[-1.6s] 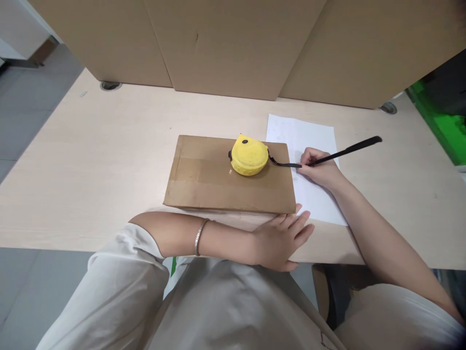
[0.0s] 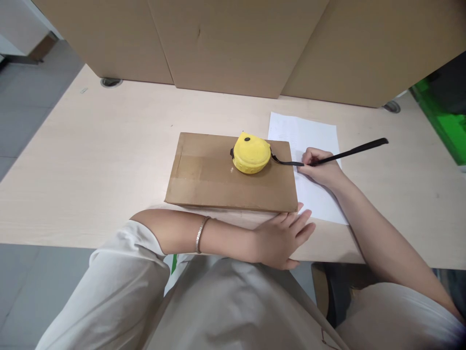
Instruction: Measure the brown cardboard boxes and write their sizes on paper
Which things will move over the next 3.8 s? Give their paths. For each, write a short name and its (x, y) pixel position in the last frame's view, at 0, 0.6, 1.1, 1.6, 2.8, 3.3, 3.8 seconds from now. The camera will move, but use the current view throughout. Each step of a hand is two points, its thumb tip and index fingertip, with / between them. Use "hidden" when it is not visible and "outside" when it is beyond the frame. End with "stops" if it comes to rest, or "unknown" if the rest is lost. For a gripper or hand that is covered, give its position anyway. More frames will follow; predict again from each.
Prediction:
small brown cardboard box: (231, 173) (231, 173) (231, 173) (231, 173) (231, 173) (230, 162) (238, 154)
yellow tape measure: (251, 154) (251, 154) (251, 154) (251, 154) (332, 133) (337, 138) (295, 81)
black pen: (344, 154) (341, 157) (342, 152) (312, 142) (313, 154) stops
left hand: (296, 259)/(311, 224) (296, 259)/(312, 224) (296, 258)/(312, 224) (296, 258)/(312, 225) (174, 181)/(189, 185) (167, 142)/(192, 143) (242, 256)/(238, 205)
right hand: (295, 169)/(308, 167) (285, 169)/(304, 168) (291, 169)/(307, 168) (304, 155)/(313, 171) (332, 125)/(311, 138) (355, 111)/(321, 129) (327, 43)/(268, 72)

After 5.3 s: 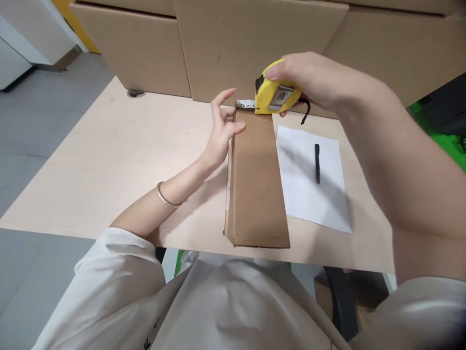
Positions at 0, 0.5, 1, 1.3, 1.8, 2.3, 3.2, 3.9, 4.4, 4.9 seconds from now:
small brown cardboard box: (256, 177) (255, 178) (254, 177) (246, 170) (215, 174) (245, 179) stops
yellow tape measure: (277, 90) (304, 99) (298, 99) (294, 100) (289, 101) (224, 114) (256, 122) (289, 129) (288, 132) hidden
left hand: (242, 121)/(234, 94) (243, 121)/(233, 108) (242, 122)/(232, 105) (231, 121)/(219, 101) (213, 140)/(203, 126) (218, 154)/(212, 135) (221, 150)/(214, 137) (219, 152)/(212, 137) (217, 154)/(212, 137) (216, 153)/(211, 133)
right hand: (256, 73)/(260, 87) (295, 91)/(290, 98) unknown

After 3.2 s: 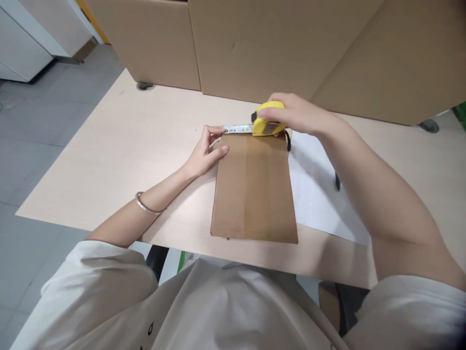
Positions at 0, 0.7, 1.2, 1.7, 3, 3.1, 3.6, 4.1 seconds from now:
small brown cardboard box: (255, 185) (253, 185) (252, 184) (254, 185) (259, 167) (260, 167) (255, 171) (255, 173)
yellow tape measure: (269, 119) (307, 127) (305, 131) hidden (359, 196) (358, 170) (218, 115) (228, 122)
left hand: (228, 150)/(222, 134) (226, 151)/(220, 134) (224, 153)/(220, 134) (223, 153)/(219, 130) (219, 152)/(219, 122) (222, 152)/(219, 122) (224, 151)/(218, 134) (222, 151)/(218, 118)
right hand: (251, 118)/(266, 117) (294, 122)/(296, 133) (284, 120)/(287, 132) unknown

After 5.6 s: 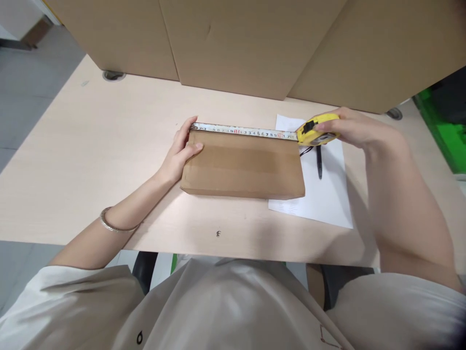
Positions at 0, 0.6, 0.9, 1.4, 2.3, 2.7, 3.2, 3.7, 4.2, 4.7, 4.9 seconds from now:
yellow tape measure: (317, 129) (319, 133) (318, 136) (298, 137) (255, 138) (258, 140) stops
black pen: (319, 160) (319, 160) (319, 160) (319, 160) (319, 160) (319, 160) (367, 171) (356, 175) stops
left hand: (201, 149)/(197, 119) (202, 147)/(195, 119) (202, 146)/(196, 118) (200, 146)/(183, 108) (176, 134)/(169, 104) (211, 179)/(220, 157) (281, 255)/(291, 218) (280, 249)/(286, 215) stops
right hand: (308, 132)/(308, 134) (305, 125)/(299, 132) (297, 129)/(298, 136) unknown

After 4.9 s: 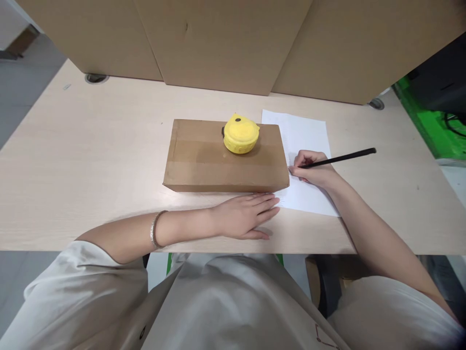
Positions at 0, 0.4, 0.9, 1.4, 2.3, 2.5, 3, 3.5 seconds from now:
small brown cardboard box: (226, 156) (226, 156) (226, 156) (226, 156) (226, 156) (226, 156) (226, 156) (214, 125)
yellow tape measure: (241, 134) (241, 134) (241, 134) (241, 134) (241, 133) (239, 132) (319, 125) (335, 89)
black pen: (333, 159) (334, 162) (331, 162) (306, 148) (315, 159) (320, 165) stops
left hand: (269, 240)/(276, 209) (269, 240)/(276, 208) (269, 240)/(277, 209) (268, 240)/(276, 209) (269, 239)/(277, 206) (267, 238)/(276, 206) (148, 125)/(149, 121) (141, 120)/(139, 85)
right hand: (279, 171)/(299, 170) (278, 172)/(298, 171) (278, 173)/(297, 173) (290, 156)/(314, 171) (229, 150)/(251, 129) (226, 150)/(240, 129) (326, 108)/(307, 115) (354, 55)/(323, 83)

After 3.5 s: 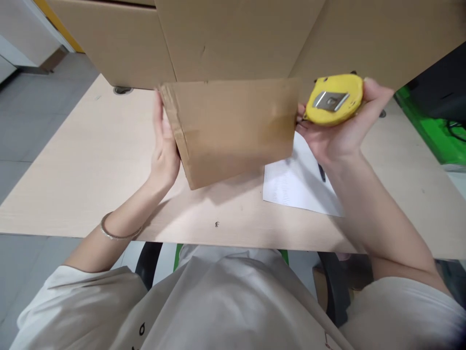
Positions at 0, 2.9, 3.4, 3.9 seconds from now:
small brown cardboard box: (230, 128) (252, 159) (236, 153) (222, 165)
yellow tape measure: (334, 99) (289, 86) (284, 87) (260, 105)
left hand: (169, 125)/(167, 96) (242, 100)/(229, 95) (225, 105)/(209, 78) (207, 131)/(210, 122)
right hand: (348, 72)/(323, 94) (267, 72)/(271, 82) (274, 77)/(269, 90) (247, 95)/(251, 106)

